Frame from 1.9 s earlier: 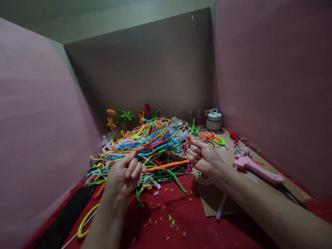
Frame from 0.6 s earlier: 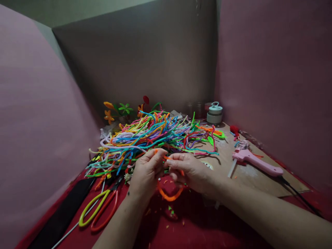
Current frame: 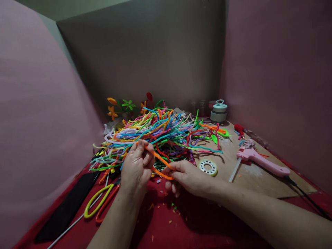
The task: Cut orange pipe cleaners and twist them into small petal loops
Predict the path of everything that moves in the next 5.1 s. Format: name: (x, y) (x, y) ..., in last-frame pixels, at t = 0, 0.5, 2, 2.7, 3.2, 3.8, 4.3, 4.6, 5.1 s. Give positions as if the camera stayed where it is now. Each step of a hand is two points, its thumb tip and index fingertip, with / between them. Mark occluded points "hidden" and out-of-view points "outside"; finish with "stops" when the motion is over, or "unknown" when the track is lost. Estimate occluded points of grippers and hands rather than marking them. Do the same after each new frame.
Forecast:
orange pipe cleaner: (166, 173) (167, 174) (162, 156) (161, 146) (160, 147) (166, 148) (166, 146) (166, 146) (164, 151)
left hand: (145, 139)/(147, 144) (147, 139)/(150, 145) (164, 145)/(165, 150) (172, 156)/(170, 156) (171, 153)/(167, 158) (176, 156)/(172, 157) (175, 156)/(174, 156) (174, 155)/(172, 153) (167, 149)/(164, 150)
right hand: (167, 176)/(162, 179) (167, 168)/(162, 176) (171, 162)/(161, 171) (172, 160)/(171, 162) (171, 162)/(170, 169) (170, 166)/(174, 169) (171, 166)/(174, 167) (171, 165)/(172, 167) (169, 170)/(173, 174)

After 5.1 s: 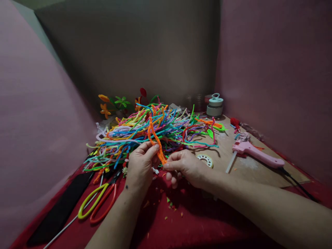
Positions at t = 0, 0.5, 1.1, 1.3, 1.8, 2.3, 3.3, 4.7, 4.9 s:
left hand: (161, 145)/(158, 146) (158, 146)/(157, 144) (143, 140)/(142, 138) (150, 139)/(150, 139) (162, 147)/(156, 151) (166, 149)/(162, 160) (169, 151)/(162, 155) (171, 151)/(164, 152) (170, 150)/(165, 150)
right hand: (163, 167)/(167, 171) (165, 167)/(168, 169) (163, 171)/(167, 173) (165, 168)/(168, 170) (162, 175)/(168, 180) (165, 161)/(167, 168) (165, 159)/(167, 162) stops

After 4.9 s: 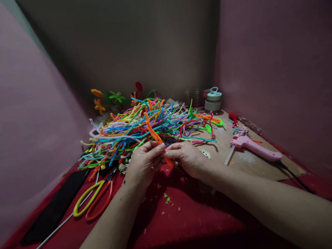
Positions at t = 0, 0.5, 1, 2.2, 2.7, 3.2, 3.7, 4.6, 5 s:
orange pipe cleaner: (159, 141) (162, 145) (163, 144) (166, 144) (164, 146) (159, 157) (164, 147) (164, 145) (166, 150)
left hand: (166, 145)/(161, 146) (164, 145)/(160, 146) (165, 148)/(166, 144) (167, 149)/(163, 154) (164, 143)/(162, 146) (160, 156)/(162, 156) (164, 150)/(163, 154) (164, 148)/(162, 154) (165, 151)/(165, 158)
right hand: (163, 156)/(165, 158) (165, 153)/(167, 156) (166, 153)/(168, 154) (167, 152)/(168, 157) (169, 147)/(168, 154) (162, 157)/(163, 161) (167, 153)/(167, 161) (167, 151)/(166, 156) (165, 150)/(159, 152)

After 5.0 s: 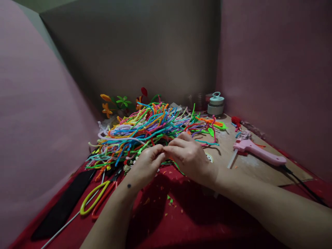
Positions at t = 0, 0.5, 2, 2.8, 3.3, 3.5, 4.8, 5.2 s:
orange pipe cleaner: (169, 152) (172, 159) (169, 157) (165, 154) (167, 152) (167, 150) (170, 159) (170, 160)
left hand: (169, 153)/(168, 160) (167, 152)/(166, 158) (164, 148)/(164, 154) (165, 144)/(163, 153) (165, 143)/(163, 151) (167, 145)/(165, 152) (166, 144)/(166, 153) (165, 149)/(164, 152)
right hand: (169, 152)/(163, 153) (170, 157)/(169, 160) (166, 161)/(168, 167) (166, 162)/(168, 170) (164, 157)/(167, 164) (165, 157)/(169, 164) (165, 159)/(169, 165) (166, 163)/(171, 168)

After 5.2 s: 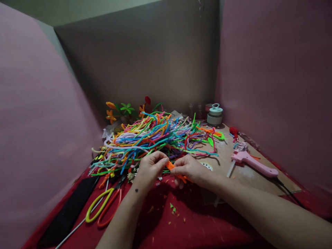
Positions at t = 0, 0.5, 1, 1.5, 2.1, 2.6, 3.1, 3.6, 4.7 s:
orange pipe cleaner: (174, 170) (174, 170) (176, 177) (178, 159) (183, 153) (182, 156) (177, 154) stops
left hand: (169, 159)/(168, 162) (168, 157)/(168, 161) (174, 160)/(170, 167) (177, 161)/(176, 166) (184, 168)/(178, 171) (178, 166)/(185, 162) (173, 162)/(175, 154) (173, 163)/(176, 162) (174, 166)/(177, 164)
right hand: (171, 173)/(175, 178) (169, 172)/(173, 177) (168, 172)/(168, 177) (175, 154)/(174, 156) (180, 150)/(181, 150) (180, 152)/(181, 151) (177, 159)/(176, 158) (178, 160)/(178, 162) (176, 158)/(174, 161)

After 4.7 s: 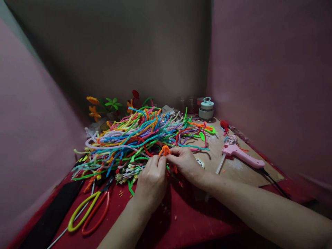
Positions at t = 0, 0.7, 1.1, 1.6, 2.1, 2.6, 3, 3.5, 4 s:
left hand: (164, 165)/(167, 162) (171, 162)/(167, 166) (168, 162)/(165, 168) (166, 161)/(163, 161) (167, 165)/(167, 150) (168, 170)/(166, 147) (172, 173)/(171, 154) (169, 168)/(168, 158) (165, 159)/(165, 161)
right hand: (166, 157)/(164, 160) (169, 159)/(164, 157) (168, 159)/(163, 157) (164, 158)/(163, 159) (167, 154)/(167, 153) (168, 153)/(168, 152) (168, 153)/(169, 152) (167, 154)/(169, 154) (165, 156)/(166, 157)

